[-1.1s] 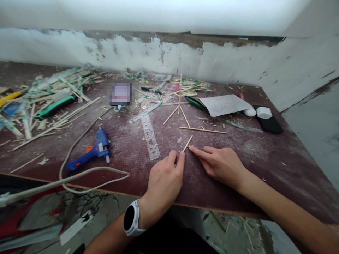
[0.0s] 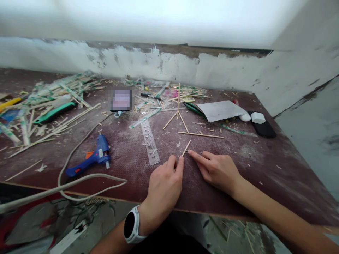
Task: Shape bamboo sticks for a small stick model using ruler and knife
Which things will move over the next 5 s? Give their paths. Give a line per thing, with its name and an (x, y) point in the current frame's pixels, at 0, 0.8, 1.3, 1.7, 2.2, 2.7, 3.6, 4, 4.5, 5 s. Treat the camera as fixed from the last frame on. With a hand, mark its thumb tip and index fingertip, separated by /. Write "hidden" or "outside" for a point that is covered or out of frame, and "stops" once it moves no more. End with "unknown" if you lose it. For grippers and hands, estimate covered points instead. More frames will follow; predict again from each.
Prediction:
small craft knife: (189, 152) (194, 150) (195, 147) (189, 151) (189, 151) (187, 150) (190, 149) (189, 151) stops
right hand: (199, 162)/(188, 152) (201, 158)/(193, 149) (199, 152)/(197, 150) (195, 156)/(190, 149) (195, 157)/(189, 150) (198, 158)/(186, 148) (196, 156)/(191, 149) (195, 159)/(188, 150) (197, 160)/(186, 151) (198, 161)/(187, 152)

